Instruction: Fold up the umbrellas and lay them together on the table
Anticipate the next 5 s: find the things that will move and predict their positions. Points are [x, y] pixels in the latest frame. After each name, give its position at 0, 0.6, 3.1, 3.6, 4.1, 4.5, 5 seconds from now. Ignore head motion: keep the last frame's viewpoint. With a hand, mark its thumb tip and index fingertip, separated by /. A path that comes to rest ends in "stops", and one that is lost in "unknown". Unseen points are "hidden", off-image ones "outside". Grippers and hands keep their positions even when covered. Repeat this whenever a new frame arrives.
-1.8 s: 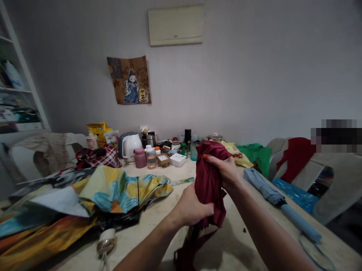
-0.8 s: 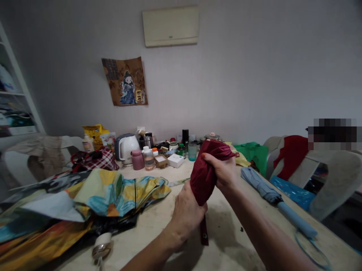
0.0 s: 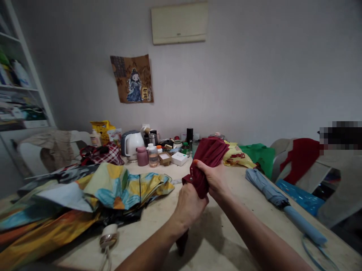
maroon folding umbrella: [201, 179] [203, 184] [204, 206] [188, 193] [183, 190] [182, 182] [184, 177]
left hand: [204, 197]/[203, 191] [218, 199]/[203, 171] [199, 223]/[214, 216] [194, 193]/[197, 187] [187, 181]/[188, 179] [195, 185]/[190, 183] [190, 186]/[180, 176]
right hand: [195, 160]/[205, 151] [195, 164]/[199, 157] unknown

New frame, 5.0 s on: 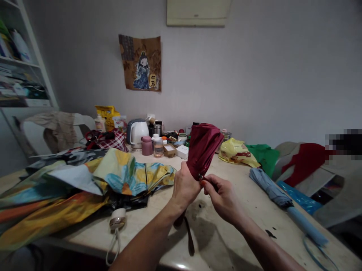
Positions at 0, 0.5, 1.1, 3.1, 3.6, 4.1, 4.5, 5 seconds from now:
maroon folding umbrella: [196, 169] [196, 168] [197, 167] hidden [304, 189] [295, 203] [286, 197] [283, 199]
left hand: [200, 179]/[191, 168] [199, 177]/[190, 168] [195, 175]/[192, 171] [217, 193]/[214, 185] [215, 191]/[213, 184] [222, 197]/[218, 188] [220, 195]/[216, 187] [197, 177]/[195, 168]

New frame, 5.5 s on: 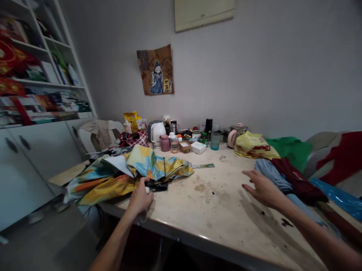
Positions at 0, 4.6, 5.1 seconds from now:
yellow and blue floral umbrella: [131, 172] [203, 136] [206, 136]
left hand: [148, 194]/[148, 183] [199, 148]/[199, 151] [208, 149]/[205, 157]
right hand: [243, 185]/[240, 174] [213, 154]/[213, 157] [211, 155]/[208, 152]

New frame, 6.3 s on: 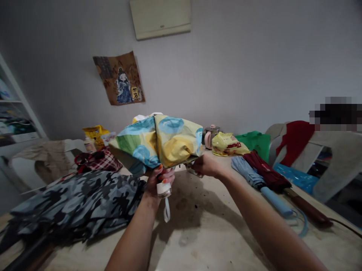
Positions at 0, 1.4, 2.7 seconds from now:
yellow and blue floral umbrella: [159, 145] [153, 153] [174, 151]
left hand: [164, 166]/[158, 172] [174, 165]/[173, 165] unknown
right hand: [189, 168]/[192, 169] [180, 169]/[177, 168] [206, 158]/[199, 147]

